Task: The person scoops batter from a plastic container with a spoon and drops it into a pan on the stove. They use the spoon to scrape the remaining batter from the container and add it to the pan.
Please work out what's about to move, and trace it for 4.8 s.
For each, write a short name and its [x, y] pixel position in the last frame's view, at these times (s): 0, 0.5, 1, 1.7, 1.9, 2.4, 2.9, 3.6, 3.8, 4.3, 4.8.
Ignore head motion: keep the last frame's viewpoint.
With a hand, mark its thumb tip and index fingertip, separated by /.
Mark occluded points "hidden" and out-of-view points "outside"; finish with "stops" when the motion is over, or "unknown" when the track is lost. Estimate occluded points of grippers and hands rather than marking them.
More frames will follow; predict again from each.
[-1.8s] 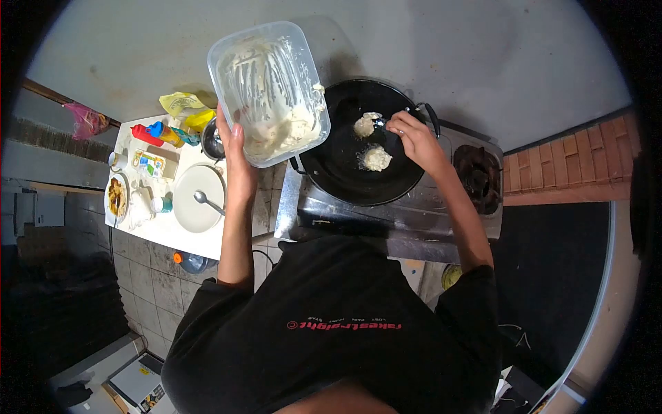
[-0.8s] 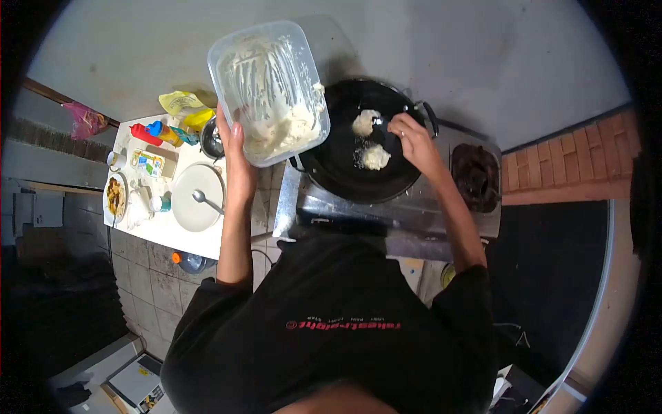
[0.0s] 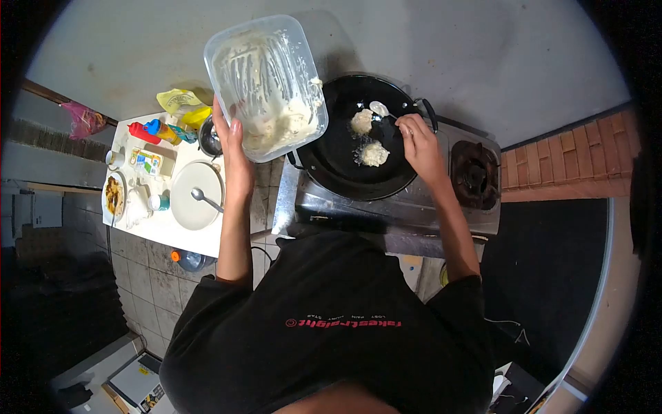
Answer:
clear plastic batter container: [266, 88] [268, 89] [273, 88] [294, 104] [288, 106] [223, 110] [222, 112] [220, 116] [218, 120] stops
batter-coated metal spoon: [393, 117] [397, 114] [386, 91] [391, 86] [368, 98] [371, 96] [335, 107] [323, 111] [334, 112] [329, 117] [340, 105]
left hand: [236, 116]/[221, 98] [210, 141]/[219, 119] [241, 118]/[224, 100] [272, 133]/[245, 118] [272, 136]/[235, 118] [203, 142]/[186, 127] [200, 144]/[185, 133] [198, 150]/[186, 136] [197, 153]/[184, 139] unknown
right hand: [402, 129]/[399, 124] [415, 119]/[411, 117] [431, 83]/[416, 88] [418, 114]/[420, 105] [389, 127]/[385, 118] [398, 100]/[392, 100] [352, 98]/[349, 103] [330, 99]/[331, 103] [341, 97]/[342, 101] [331, 98]/[334, 105] [348, 86]/[350, 91]

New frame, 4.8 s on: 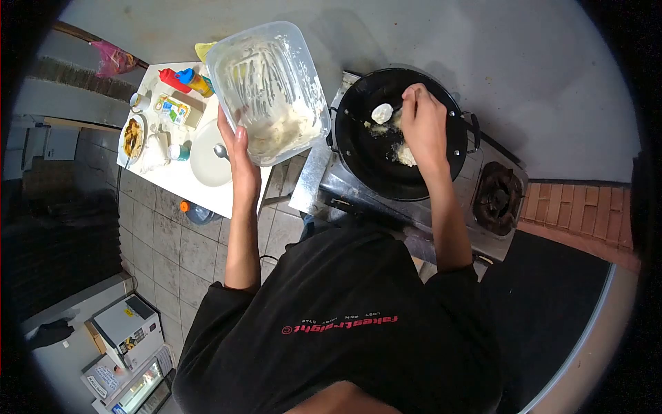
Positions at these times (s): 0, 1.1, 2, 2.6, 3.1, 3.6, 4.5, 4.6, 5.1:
clear plastic batter container: [269, 93] [377, 74] [360, 73] [302, 55] [294, 61] [294, 64] [298, 65] [299, 65] [305, 67]
batter-coated metal spoon: [396, 107] [405, 130] [413, 114] [426, 124] [397, 133] stops
left hand: [240, 128]/[226, 106] [356, 98]/[322, 50] [346, 96]/[308, 56] [284, 82]/[249, 56] [274, 92]/[237, 62] [274, 95]/[238, 65] [278, 95]/[241, 64] [279, 95]/[242, 65] [284, 97]/[246, 63]
right hand: [410, 91]/[409, 96] [428, 142]/[419, 143] [454, 122]/[438, 120] [469, 135]/[454, 133] [413, 133]/[408, 134] [403, 135]/[400, 133] [396, 147]/[394, 141] stops

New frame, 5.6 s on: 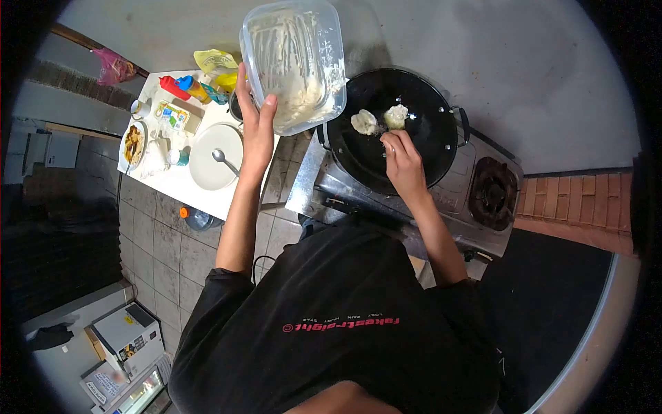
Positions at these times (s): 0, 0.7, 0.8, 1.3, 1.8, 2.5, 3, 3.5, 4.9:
clear plastic batter container: [294, 66] [298, 69] [300, 71] [300, 72] [302, 73] [364, 74] [397, 83] [401, 84] [369, 71]
batter-coated metal spoon: [381, 127] [383, 126] [383, 126] [381, 130] [383, 130] [415, 128] [387, 136] [390, 136] [405, 142]
left hand: [275, 94]/[241, 66] [281, 97]/[247, 68] [282, 98]/[248, 67] [282, 102]/[249, 70] [283, 104]/[250, 72] [319, 92]/[314, 46] [348, 85]/[349, 45] [354, 92]/[357, 47] [343, 101]/[304, 55]
right hand: [386, 144]/[384, 138] [393, 139]/[390, 134] [391, 140]/[389, 135] [386, 150]/[384, 142] [390, 149]/[386, 143] [434, 171]/[432, 161] [399, 178]/[395, 163] [397, 180]/[395, 164] [407, 179]/[409, 168]

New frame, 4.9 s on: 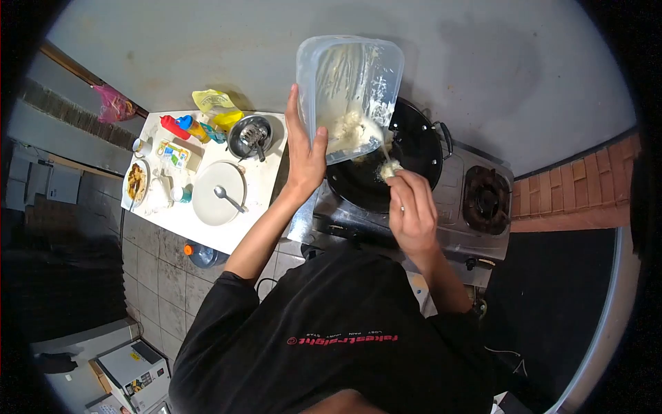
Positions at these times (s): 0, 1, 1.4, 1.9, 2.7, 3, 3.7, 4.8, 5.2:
clear plastic batter container: [349, 97] [362, 103] [372, 111] [371, 113] [383, 128] [383, 131] [382, 139] [392, 145] [391, 147]
batter-coated metal spoon: [386, 154] [374, 160] [360, 160] [365, 168] [377, 160] [377, 161] [380, 173] stops
left hand: [328, 126]/[293, 89] [330, 124]/[312, 81] [335, 124]/[333, 79] [332, 124]/[331, 81] [358, 157]/[351, 101] [358, 159]/[349, 104] [357, 163]/[349, 111] [369, 173]/[370, 121] [368, 176]/[369, 125]
right hand: [392, 187]/[392, 177] [382, 191]/[376, 175] [376, 194]/[367, 184] [375, 205]/[372, 193] [383, 189]/[378, 178] [385, 189]/[380, 177] [393, 202]/[383, 192] [396, 196]/[387, 184] [396, 196]/[387, 186]

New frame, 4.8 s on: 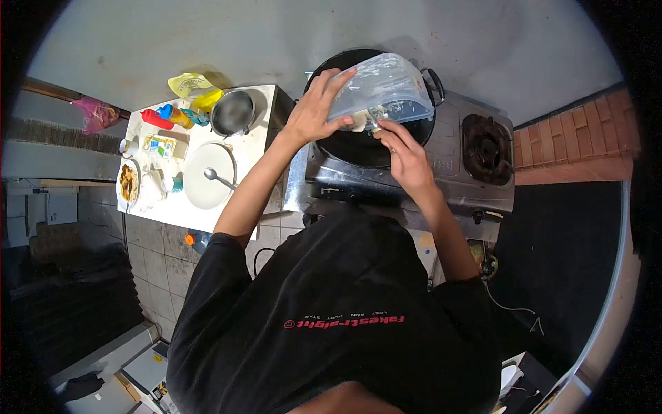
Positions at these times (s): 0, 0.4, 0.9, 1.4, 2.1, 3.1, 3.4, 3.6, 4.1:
batter-coated metal spoon: [373, 123] [374, 125] [370, 124] [372, 127] [374, 135] [373, 139] [368, 152] [367, 138] [373, 136]
right hand: [390, 146]/[379, 134] [390, 146]/[379, 135] [386, 143]/[374, 132] [388, 148]/[376, 136] [391, 157]/[380, 146] [392, 171]/[379, 163] [389, 182]/[375, 173] [386, 173]/[372, 164] [395, 157]/[381, 149]

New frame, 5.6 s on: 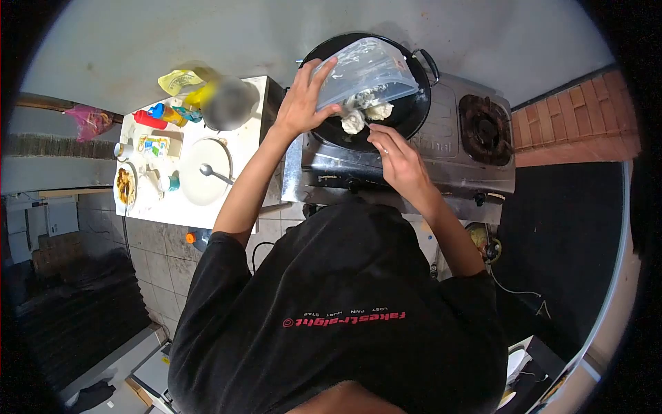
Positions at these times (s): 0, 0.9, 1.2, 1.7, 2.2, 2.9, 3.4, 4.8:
batter-coated metal spoon: [366, 124] [367, 117] [367, 124] [360, 119] [367, 124] [368, 123] [365, 124] [379, 106]
left hand: [345, 109]/[333, 58] [340, 104]/[319, 55] [328, 98]/[308, 54] [337, 95]/[316, 44] [348, 108]/[329, 55] [354, 113]/[339, 59] [350, 113]/[337, 59] [353, 110]/[339, 51]
right hand: [381, 150]/[372, 135] [386, 141]/[373, 129] [388, 146]/[373, 135] [381, 149]/[367, 137] [390, 153]/[375, 141] [388, 148]/[375, 138] [386, 154]/[372, 141] [398, 131]/[386, 118]

